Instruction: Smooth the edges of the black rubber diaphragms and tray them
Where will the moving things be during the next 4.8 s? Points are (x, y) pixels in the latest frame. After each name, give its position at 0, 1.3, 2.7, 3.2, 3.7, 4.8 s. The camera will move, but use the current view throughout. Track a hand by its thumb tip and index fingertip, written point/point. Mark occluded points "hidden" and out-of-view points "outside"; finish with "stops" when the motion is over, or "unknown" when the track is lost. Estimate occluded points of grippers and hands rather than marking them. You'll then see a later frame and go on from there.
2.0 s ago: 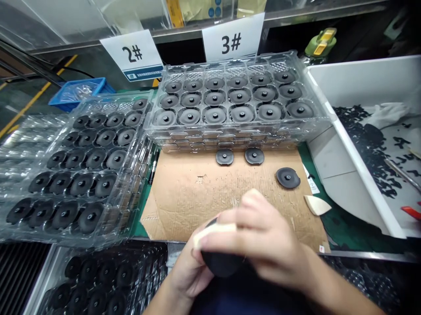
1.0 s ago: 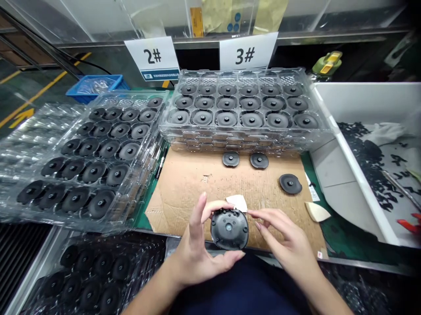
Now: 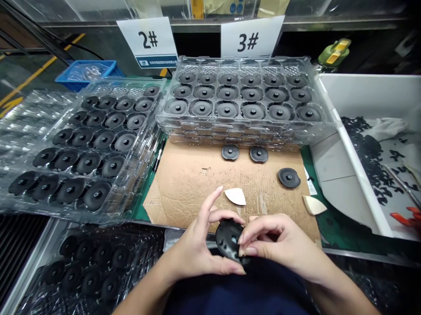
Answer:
black rubber diaphragm: (231, 241) (256, 209) (131, 89) stops
left hand: (242, 278)/(220, 189) (269, 235)/(257, 171) (127, 79)/(122, 79) unknown
right hand: (245, 254)/(242, 246) (271, 214)/(270, 207) (205, 180)/(205, 183) (208, 176)/(203, 176) (212, 190)/(207, 185) outside/(412, 164)

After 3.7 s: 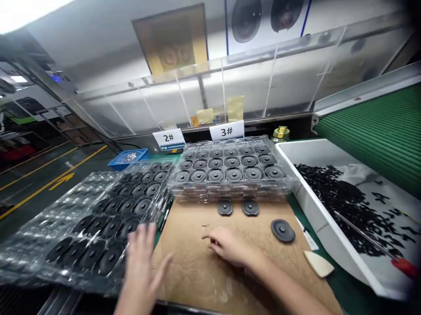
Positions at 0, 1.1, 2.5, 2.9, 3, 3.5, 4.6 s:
black rubber diaphragm: hidden hidden hidden hidden hidden (251, 270) (203, 253)
right hand: (207, 247)/(203, 242) (369, 219)/(357, 210) unknown

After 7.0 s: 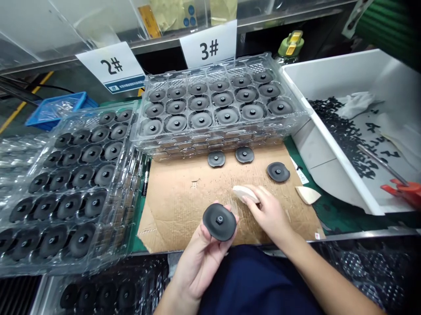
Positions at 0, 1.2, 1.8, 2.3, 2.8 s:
cream wedge sponge: (245, 193) (198, 257) (240, 219) (219, 220) (189, 236)
black rubber diaphragm: (219, 221) (203, 239) (214, 241) (219, 245) hidden
left hand: (204, 223)/(214, 205) (197, 243)/(203, 212) (194, 252)/(213, 218) (205, 246)/(221, 224) unknown
right hand: (245, 203)/(237, 193) (219, 265)/(194, 250) (247, 215)/(238, 207) (231, 233)/(207, 229) (225, 235)/(196, 236)

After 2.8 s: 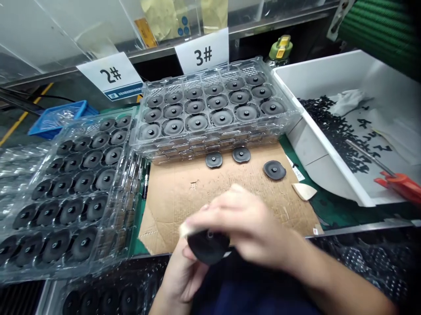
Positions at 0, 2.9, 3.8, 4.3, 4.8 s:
cream wedge sponge: (187, 229) (153, 269) (185, 247) (206, 230) (165, 243)
black rubber diaphragm: hidden hidden (192, 228) (198, 239) (199, 256)
right hand: (220, 228)/(193, 229) (176, 252)/(162, 255) (196, 255)/(173, 243) (224, 236)/(204, 225) (189, 243)/(167, 248)

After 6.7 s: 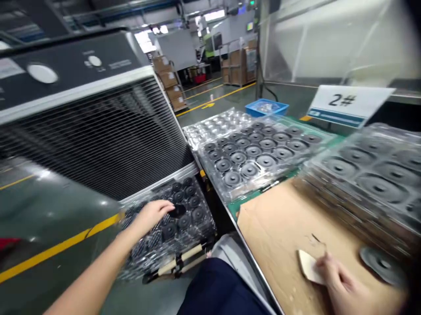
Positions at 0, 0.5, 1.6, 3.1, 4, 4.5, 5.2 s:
cream wedge sponge: (310, 267) (310, 267) outside outside outside outside outside
black rubber diaphragm: (177, 211) (164, 217) hidden hidden hidden hidden hidden
black rubber diaphragm: hidden hidden hidden (402, 297) outside (412, 309) (396, 307)
left hand: (174, 206)/(174, 206) (165, 213)/(163, 208) (345, 201)/(369, 202) outside outside (336, 273)/(346, 272) (350, 284)/(352, 269)
right hand: (322, 256)/(319, 268) (322, 260)/(317, 265) outside/(384, 299) (382, 287)/outside outside outside outside

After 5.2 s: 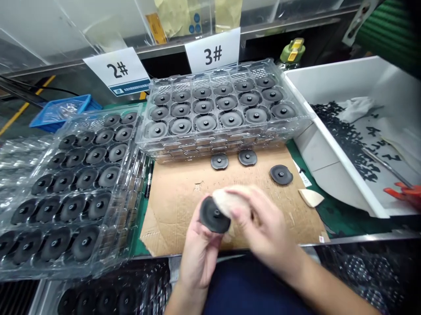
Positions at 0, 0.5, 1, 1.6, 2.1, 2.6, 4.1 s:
cream wedge sponge: (228, 203) (218, 246) (227, 253) (246, 211) (238, 193) (218, 204) (220, 215)
black rubber diaphragm: (215, 214) (214, 229) (223, 279) outside (210, 234) (209, 225) (243, 238)
left hand: (204, 223)/(207, 200) (211, 232)/(206, 204) (215, 281)/(217, 230) outside/(237, 277) (191, 239)/(212, 213) (199, 232)/(203, 204) (224, 240)/(231, 216)
right hand: (238, 212)/(227, 196) (219, 244)/(201, 244) (260, 285)/(233, 275) (254, 214)/(240, 203) (240, 198)/(234, 189) (226, 217)/(213, 199) (256, 225)/(231, 221)

